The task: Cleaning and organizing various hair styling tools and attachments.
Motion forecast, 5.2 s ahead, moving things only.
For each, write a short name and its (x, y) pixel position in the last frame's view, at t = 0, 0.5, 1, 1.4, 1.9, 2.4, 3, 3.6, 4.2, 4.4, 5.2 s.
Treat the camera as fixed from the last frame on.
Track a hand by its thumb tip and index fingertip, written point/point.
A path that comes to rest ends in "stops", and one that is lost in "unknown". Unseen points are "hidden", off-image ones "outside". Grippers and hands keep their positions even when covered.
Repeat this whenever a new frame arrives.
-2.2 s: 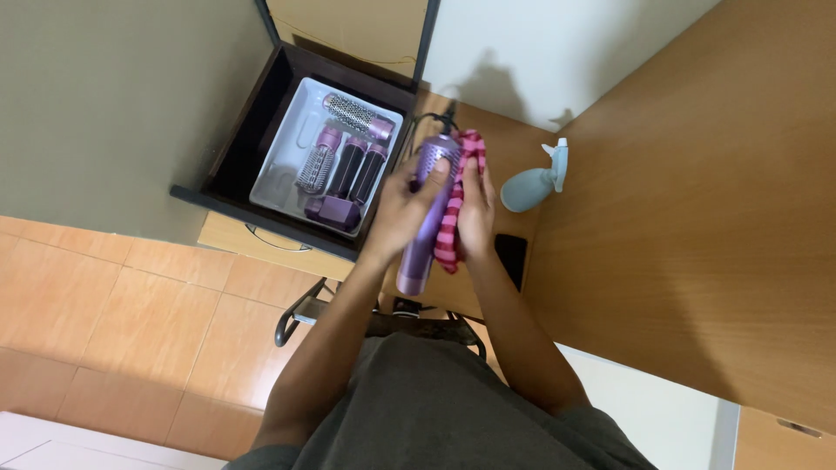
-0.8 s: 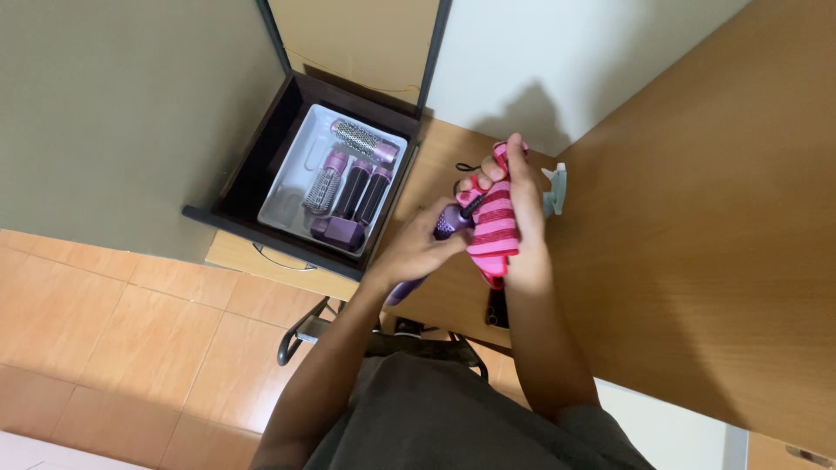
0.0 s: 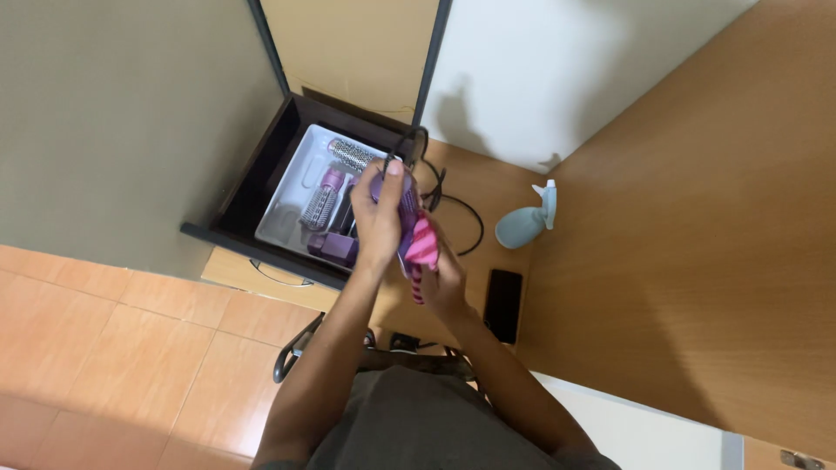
purple hot-air styler handle with black cord: (404, 219) (404, 239) (375, 225) (360, 218) (369, 196) (393, 226) (418, 225) (376, 219) (370, 209) (372, 213) (375, 195)
pink and red striped cloth: (422, 248) (446, 280) stops
left hand: (396, 165)/(406, 179) (410, 176)/(421, 187) (289, 164)/(334, 132) (283, 161)/(316, 144) (331, 160)/(306, 123) (409, 250)/(408, 206) (440, 256)/(436, 183) (391, 217)/(389, 173) (358, 186)/(357, 155) (371, 193)/(366, 148) (417, 240)/(433, 178)
right hand: (425, 248)/(425, 220) (454, 200)/(487, 160) (408, 208)/(403, 188) (402, 228)/(393, 208) (401, 230)/(410, 186) (432, 242)/(428, 193) (426, 249)/(424, 171) (451, 197)/(436, 191) (433, 227)/(429, 239) (433, 227)/(420, 229) (419, 234)/(423, 191)

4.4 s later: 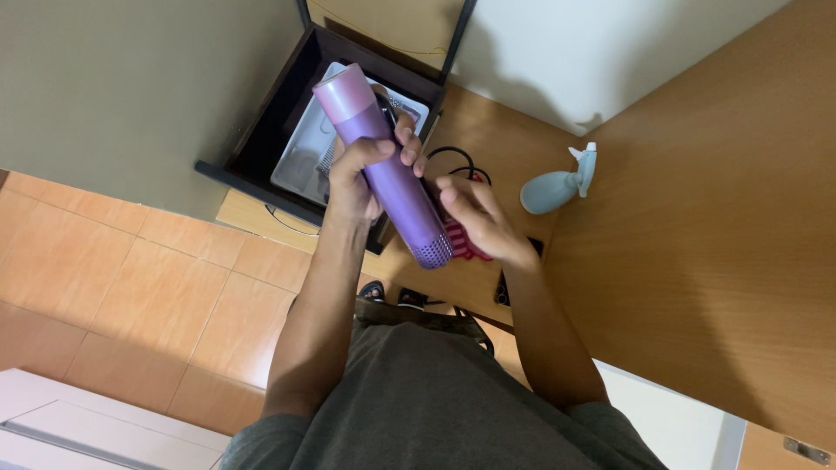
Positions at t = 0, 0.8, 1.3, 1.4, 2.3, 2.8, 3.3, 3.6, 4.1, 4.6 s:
purple hot-air styler handle with black cord: (385, 170) (388, 153) (402, 178) (395, 181) (404, 191) (346, 161) (396, 181) (392, 179) (396, 182) (427, 219)
left hand: (385, 148)/(382, 99) (430, 204)/(452, 137) (417, 196)/(432, 154) (413, 197)/(432, 150) (434, 210)/(448, 152) (374, 164)/(375, 96) (430, 193)/(429, 133) (429, 182)/(421, 118) (428, 189)/(407, 163) (450, 247)/(471, 206)
right hand: (448, 190)/(433, 192) (433, 197)/(440, 151) (451, 203)/(456, 148) (446, 206)/(450, 153) (476, 150)/(470, 156) (498, 141)/(499, 134) (456, 178)/(469, 108) (466, 142)/(464, 133) (463, 160)/(472, 150) (443, 163)/(441, 150)

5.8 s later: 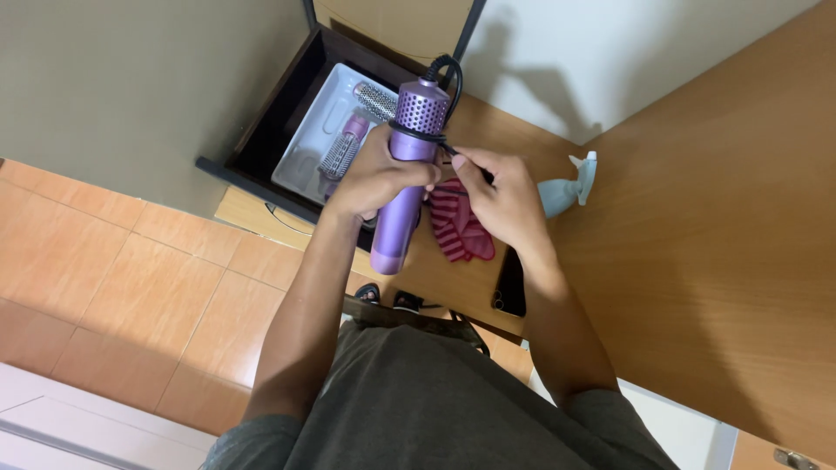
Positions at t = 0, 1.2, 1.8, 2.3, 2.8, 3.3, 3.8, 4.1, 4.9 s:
purple hot-air styler handle with black cord: (406, 180) (458, 153) (453, 163) (454, 147) (461, 141) (446, 154) (444, 141) (450, 139) (460, 140)
left hand: (433, 180)/(435, 159) (461, 192)/(429, 141) (454, 204)/(456, 190) (455, 192)/(423, 158) (460, 199)/(431, 146) (464, 202)/(465, 182) (459, 180)/(449, 148) (450, 178)/(419, 132) (461, 192)/(456, 142)
right hand: (460, 159)/(452, 150) (453, 131)/(457, 144) (457, 140)/(462, 159) (459, 142)/(459, 153) (453, 148)/(462, 139) (450, 156)/(449, 139) (450, 153)/(454, 142) (428, 156)/(448, 153) (456, 154)/(457, 145)

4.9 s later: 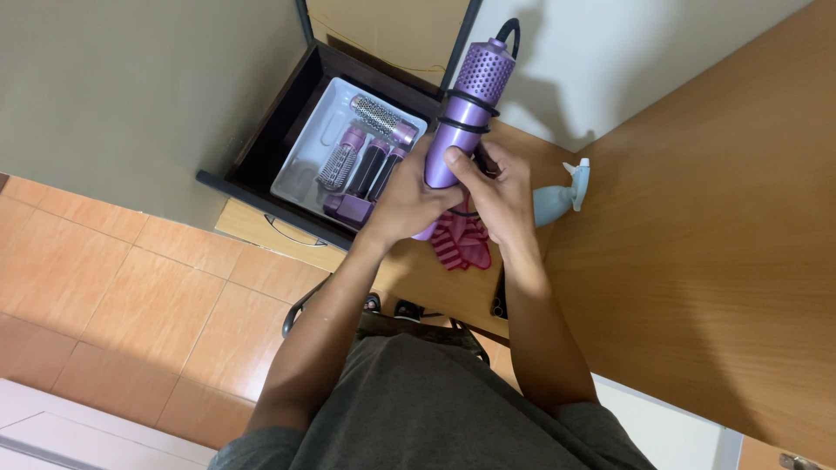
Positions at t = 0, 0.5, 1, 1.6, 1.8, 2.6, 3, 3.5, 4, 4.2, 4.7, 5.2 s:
purple hot-air styler handle with black cord: (455, 141) (469, 143) (480, 143) (486, 145) (491, 145) (477, 152) (460, 134) (469, 120) (450, 120) (470, 121) (473, 115) (487, 113)
left hand: (457, 193)/(451, 143) (471, 203)/(450, 142) (473, 205)/(469, 179) (478, 201)/(444, 151) (480, 216)/(473, 172) (459, 216)/(463, 201) (463, 203)/(458, 166) (473, 181)/(445, 140) (470, 204)/(474, 166) (475, 198)/(467, 150) (463, 192)/(456, 140) (471, 193)/(453, 132)
right hand: (451, 156)/(451, 146) (459, 155)/(455, 157) (484, 147)/(475, 160) (471, 156)/(468, 159) (484, 156)/(480, 160) (489, 181)/(464, 160) (475, 160)/(471, 163) (474, 142)/(465, 151) (451, 166)/(457, 152) (459, 158)/(465, 159) (459, 151)/(469, 154) (452, 157)/(467, 143)

